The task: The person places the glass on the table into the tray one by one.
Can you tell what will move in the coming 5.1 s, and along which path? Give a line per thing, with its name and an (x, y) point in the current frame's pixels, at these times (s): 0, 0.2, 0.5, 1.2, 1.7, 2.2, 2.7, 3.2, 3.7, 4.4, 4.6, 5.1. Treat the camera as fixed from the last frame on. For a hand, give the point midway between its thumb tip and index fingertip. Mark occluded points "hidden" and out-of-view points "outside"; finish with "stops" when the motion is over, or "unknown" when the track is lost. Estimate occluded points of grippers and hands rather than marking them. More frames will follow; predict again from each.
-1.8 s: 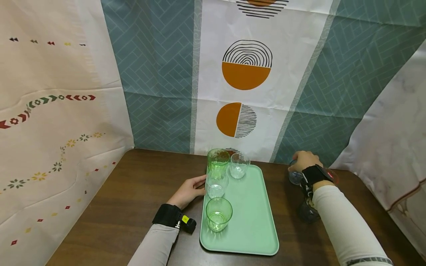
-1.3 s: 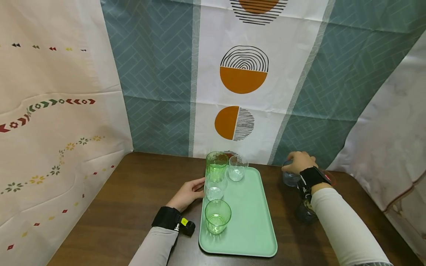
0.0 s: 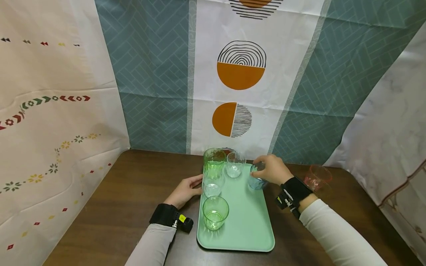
blue glass: (258, 178) (253, 179) (246, 182) (237, 183) stops
right hand: (251, 169) (246, 171) (239, 173) (229, 175) (228, 177) (228, 177) (228, 177) (238, 174) (264, 181) (296, 192) (299, 197) (299, 197)

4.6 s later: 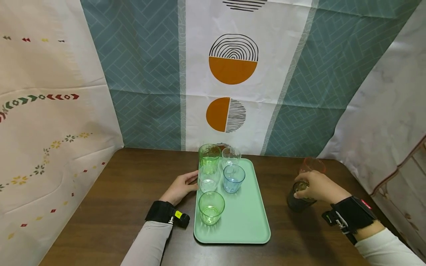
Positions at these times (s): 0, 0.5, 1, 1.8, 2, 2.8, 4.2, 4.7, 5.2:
dark gray glass: (301, 197) (300, 197) (301, 197) (300, 197) (299, 196) (280, 195) (238, 206) stops
right hand: (294, 190) (294, 190) (294, 191) (292, 193) (291, 193) (272, 192) (230, 203) stops

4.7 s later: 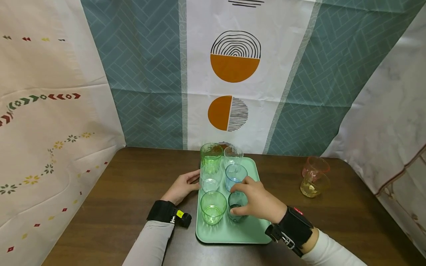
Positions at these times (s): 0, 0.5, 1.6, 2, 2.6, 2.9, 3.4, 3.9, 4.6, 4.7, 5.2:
yellow glass: (313, 184) (313, 184) (313, 184) (313, 184) (312, 186) (311, 186) (312, 185) (312, 185) (301, 184) (298, 183) (282, 177)
right hand: (229, 204) (229, 204) (263, 181) (293, 175) (305, 174) (306, 176) (306, 176) (306, 177) (295, 175) (291, 173) (274, 167)

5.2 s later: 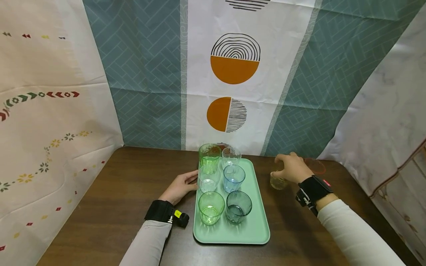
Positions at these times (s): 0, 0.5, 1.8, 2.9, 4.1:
yellow glass: (280, 177) (265, 167) (248, 165) stops
right hand: (271, 169) (259, 159) (242, 157) (241, 157) (270, 154)

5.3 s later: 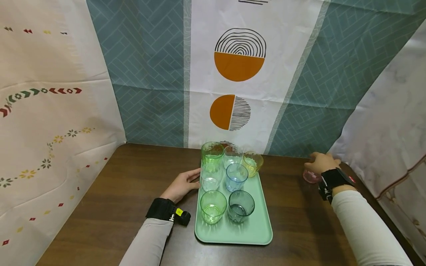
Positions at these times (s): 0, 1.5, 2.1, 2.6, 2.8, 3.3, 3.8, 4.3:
pink glass: (313, 172) (310, 172) (300, 175) (289, 179) (285, 181) (272, 183) (262, 182) (255, 184)
right hand: (308, 161) (304, 164) (292, 165) (283, 166) (278, 167) (266, 171) (255, 172) (249, 175)

